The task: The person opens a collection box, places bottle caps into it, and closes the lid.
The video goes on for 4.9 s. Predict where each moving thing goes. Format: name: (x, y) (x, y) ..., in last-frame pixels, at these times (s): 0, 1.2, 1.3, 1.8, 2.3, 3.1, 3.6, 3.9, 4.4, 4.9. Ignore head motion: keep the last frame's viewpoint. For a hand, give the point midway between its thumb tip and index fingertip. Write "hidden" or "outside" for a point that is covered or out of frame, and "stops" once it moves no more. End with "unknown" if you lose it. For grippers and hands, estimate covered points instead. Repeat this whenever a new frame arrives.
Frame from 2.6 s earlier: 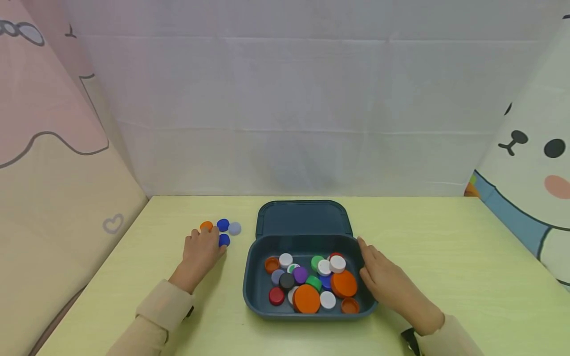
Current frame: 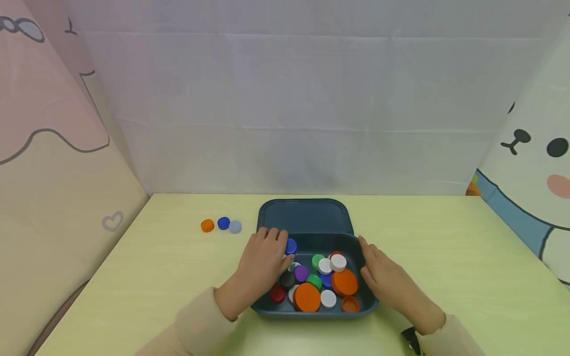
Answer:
dark blue bottle cap: (290, 246) (303, 259) stops
left hand: (287, 249) (291, 257) (290, 255) (273, 239) (245, 230) (230, 229) (230, 229) (231, 228) (232, 229) (237, 226)

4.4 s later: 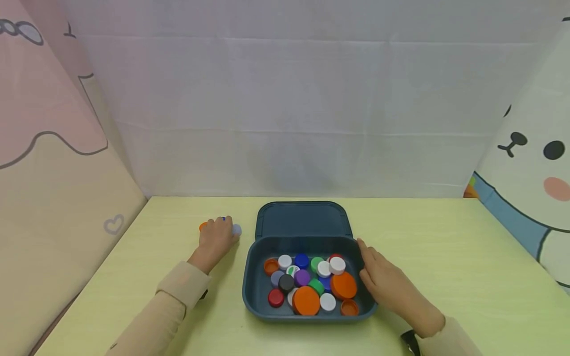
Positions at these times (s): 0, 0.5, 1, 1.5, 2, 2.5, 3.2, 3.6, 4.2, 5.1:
pale blue bottle cap: (236, 230) (240, 225) (256, 236) (266, 259) (268, 272) (267, 278) (263, 281) stops
left hand: (230, 232) (236, 228) (252, 240) (263, 261) (265, 274) (264, 279) (262, 268) (250, 247) (228, 232) (218, 224)

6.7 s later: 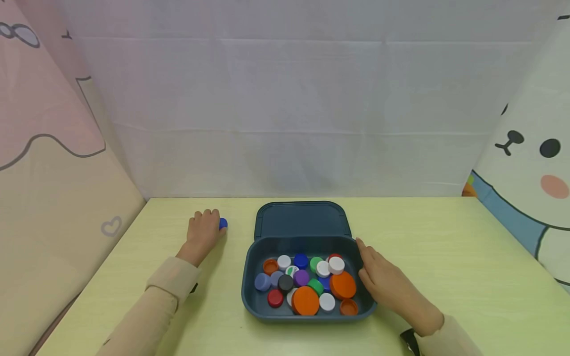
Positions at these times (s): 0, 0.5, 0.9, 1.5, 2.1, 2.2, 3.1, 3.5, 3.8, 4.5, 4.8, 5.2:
dark blue bottle cap: (222, 223) (230, 220) (242, 224) (270, 240) (286, 257) (285, 258) stops
left hand: (219, 225) (227, 224) (240, 227) (269, 242) (285, 259) (285, 260) (283, 254) (267, 238) (246, 230) (205, 226) (195, 229) (196, 232)

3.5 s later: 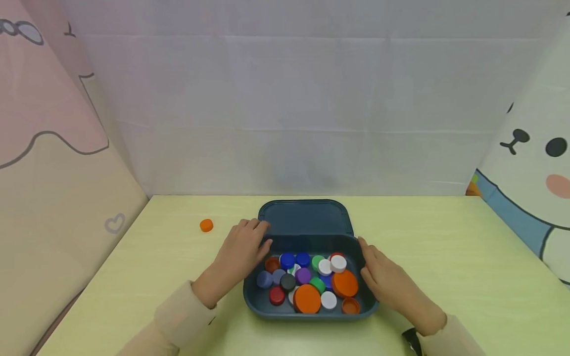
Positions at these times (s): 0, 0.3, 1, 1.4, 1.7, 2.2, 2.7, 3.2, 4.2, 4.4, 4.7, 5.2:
small orange bottle cap: (207, 224) (207, 224) (207, 224) (207, 224) (206, 225) (208, 225) (208, 226) (222, 220) (268, 251) (271, 259) (274, 269) (272, 279)
left hand: (269, 236) (249, 228) (208, 224) (198, 227) (198, 230) (204, 230) (204, 229) (218, 226) (266, 254) (269, 263) (272, 272) (271, 280)

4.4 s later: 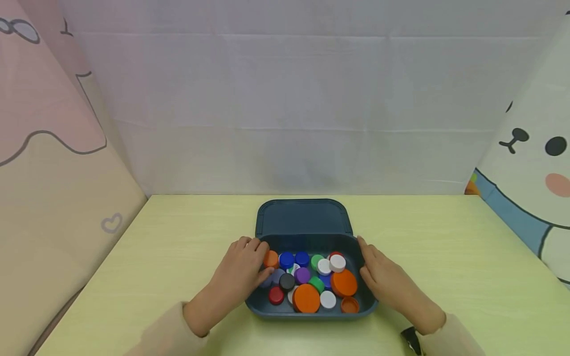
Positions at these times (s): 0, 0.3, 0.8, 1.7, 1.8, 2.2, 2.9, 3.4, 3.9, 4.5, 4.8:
small orange bottle cap: (270, 259) (273, 269) (272, 278) (264, 303) stops
left hand: (268, 262) (271, 271) (270, 280) (270, 258) (270, 252) (262, 231) (252, 216) (251, 218) (254, 224) stops

